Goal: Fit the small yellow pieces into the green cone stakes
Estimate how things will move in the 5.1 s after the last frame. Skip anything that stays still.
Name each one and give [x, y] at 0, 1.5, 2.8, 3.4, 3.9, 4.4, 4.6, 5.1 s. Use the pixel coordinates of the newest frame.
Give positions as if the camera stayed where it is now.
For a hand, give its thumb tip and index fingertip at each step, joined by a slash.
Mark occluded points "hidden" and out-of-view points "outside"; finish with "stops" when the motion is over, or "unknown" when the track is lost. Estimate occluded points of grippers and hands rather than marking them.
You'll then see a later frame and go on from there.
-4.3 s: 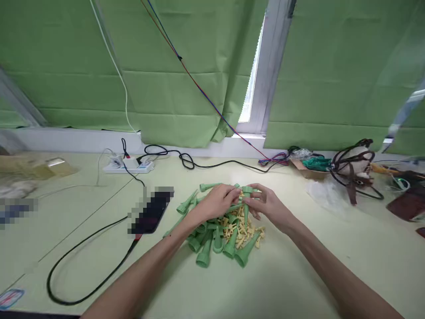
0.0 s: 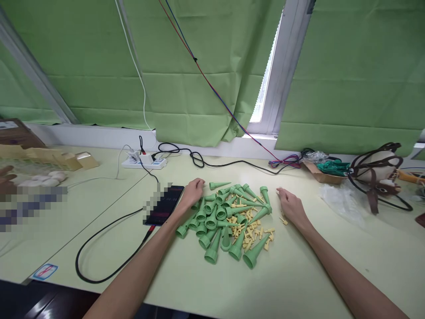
green cone stake: [237, 211] [237, 211] [240, 210] [240, 205] [243, 198] [243, 191] [238, 194] [224, 188]
left hand: [202, 182]/[206, 185] [211, 181]/[212, 185] [236, 217]/[236, 213] [238, 214]/[240, 205] [230, 196]/[240, 193] [234, 188]/[233, 186] [238, 192]/[235, 194] [227, 182]/[224, 186]
right hand: [281, 189]/[274, 190] [267, 191]/[265, 190] [252, 208]/[249, 209] [258, 201]/[253, 203] [252, 207]/[250, 207] [255, 205]/[253, 209] [249, 210]/[247, 212] [241, 219]/[235, 218]

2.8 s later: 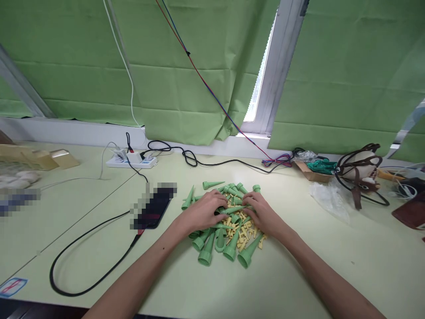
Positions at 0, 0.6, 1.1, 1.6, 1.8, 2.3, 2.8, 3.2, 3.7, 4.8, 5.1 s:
green cone stake: [234, 210] [233, 205] [237, 198] [237, 191] [232, 194] [217, 188] [219, 191] [220, 193] [221, 194] [228, 199] [228, 205]
small yellow valve piece: hidden hidden hidden hidden hidden hidden hidden hidden [232, 224] [254, 196] [251, 198]
left hand: [229, 217]/[230, 213] [231, 214]/[233, 205] [224, 196]/[233, 193] [228, 188]/[227, 186] [231, 192]/[229, 194] [221, 181]/[217, 186] [220, 182]/[215, 182] [222, 183]/[216, 184] [223, 182]/[218, 186] [231, 192]/[230, 201] [232, 192]/[227, 203]
right hand: [245, 207]/[242, 208] [251, 201]/[247, 203] [246, 207]/[243, 207] [248, 205]/[247, 208] [243, 210]/[241, 212] [234, 219]/[229, 218] [234, 228]/[228, 220] [233, 226]/[231, 224] [233, 223]/[233, 224] [258, 196]/[256, 198] [256, 198]/[254, 197]

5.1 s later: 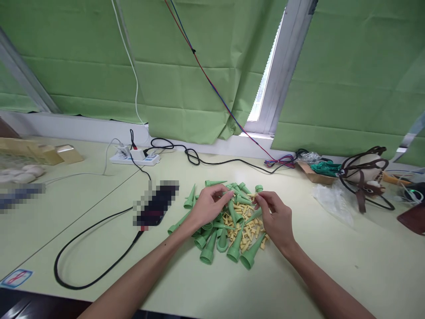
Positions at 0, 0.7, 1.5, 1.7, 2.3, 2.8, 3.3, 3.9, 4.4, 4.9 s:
green cone stake: [230, 204] [238, 205] [237, 207] [236, 208] [234, 209] [234, 211] [237, 210] [245, 197] [239, 208] [243, 201]
small yellow valve piece: [254, 198] [243, 202] [243, 203] [242, 205] [241, 205] [242, 208] [242, 208] [253, 202] [248, 207] [250, 206]
left hand: [235, 191]/[229, 202] [239, 200]/[240, 204] [240, 200]/[240, 207] [240, 201]/[238, 208] [240, 199]/[237, 206] [239, 199]/[238, 209] [240, 203]/[238, 211] [236, 193]/[235, 210] [236, 194]/[224, 211] [246, 209]/[238, 212]
right hand: [259, 198]/[257, 197] [250, 206]/[245, 203] [249, 207]/[245, 206] [248, 208]/[244, 207] [246, 210]/[239, 203] [248, 210]/[239, 207] [246, 210]/[243, 218] [254, 204]/[252, 210] [252, 207]/[246, 210] [253, 206]/[254, 219]

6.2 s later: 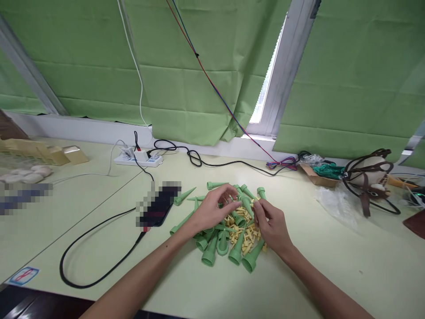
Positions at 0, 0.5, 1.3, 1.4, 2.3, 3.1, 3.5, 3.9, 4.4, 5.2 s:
green cone stake: [245, 202] [242, 180] [241, 183] [241, 181] [240, 184] [238, 172] [239, 175] [239, 176] [237, 189] [242, 177]
small yellow valve piece: [253, 202] [246, 174] [247, 181] [248, 181] [247, 177] [245, 183] [244, 183] [244, 180] [242, 181] [247, 178]
left hand: [242, 201]/[240, 198] [245, 176]/[237, 188] [247, 186]/[237, 181] [245, 185]/[236, 180] [247, 176]/[231, 193] [245, 187]/[241, 185] [250, 185]/[240, 183] [243, 173]/[228, 196] [242, 186]/[228, 187] [242, 161]/[235, 193]
right hand: [255, 204]/[257, 218] [249, 168]/[248, 179] [245, 171]/[256, 190] [244, 172]/[256, 190] [248, 170]/[252, 187] [244, 171]/[252, 194] [244, 170]/[253, 194] [246, 169]/[248, 188] [242, 172]/[249, 192] [247, 169]/[250, 185]

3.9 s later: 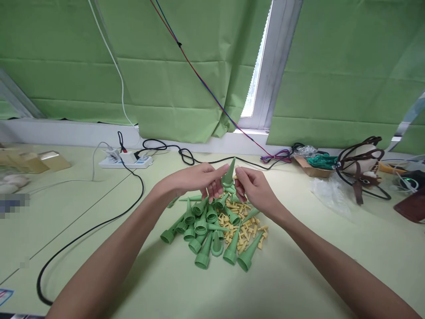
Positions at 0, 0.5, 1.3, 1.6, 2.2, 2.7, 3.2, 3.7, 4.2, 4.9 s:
green cone stake: [229, 175] [229, 188] [233, 175] [232, 178] [226, 191] [230, 204] stops
small yellow valve piece: [235, 179] [233, 180] [239, 176] [236, 183] [232, 194] [236, 206] [237, 205] [236, 205] [239, 209] [239, 205]
left hand: [233, 171]/[219, 196] [233, 185]/[218, 187] [232, 158]/[227, 193] [233, 165]/[232, 195] [230, 194]/[228, 202] [231, 208]/[232, 208] [228, 209]/[236, 201] [232, 209]/[226, 216] [233, 216]/[234, 216] [224, 200]/[222, 217]
right hand: [235, 167]/[240, 186] [233, 170]/[241, 191] [238, 167]/[242, 183] [237, 169]/[241, 186] [232, 185]/[238, 204] [239, 201]/[243, 215] [241, 199]/[245, 213] [239, 202]/[238, 212] [242, 203]/[245, 221] [241, 203]/[239, 211]

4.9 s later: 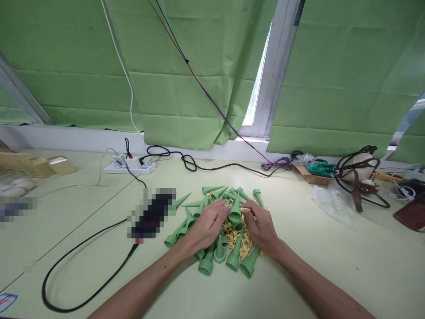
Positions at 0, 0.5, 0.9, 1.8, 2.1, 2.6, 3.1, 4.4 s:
left hand: [228, 204]/[225, 222] [233, 210]/[231, 222] [235, 218]/[233, 217] [228, 206]/[229, 211] [230, 208]/[228, 217] [233, 212]/[232, 213] [231, 217]/[239, 210] [236, 219]/[239, 218]
right hand: [244, 208]/[242, 216] [242, 212]/[242, 221] [241, 209]/[249, 223] [244, 205]/[244, 216] [240, 210]/[241, 221] [241, 209]/[244, 223] [243, 207]/[246, 227] [243, 209]/[246, 222]

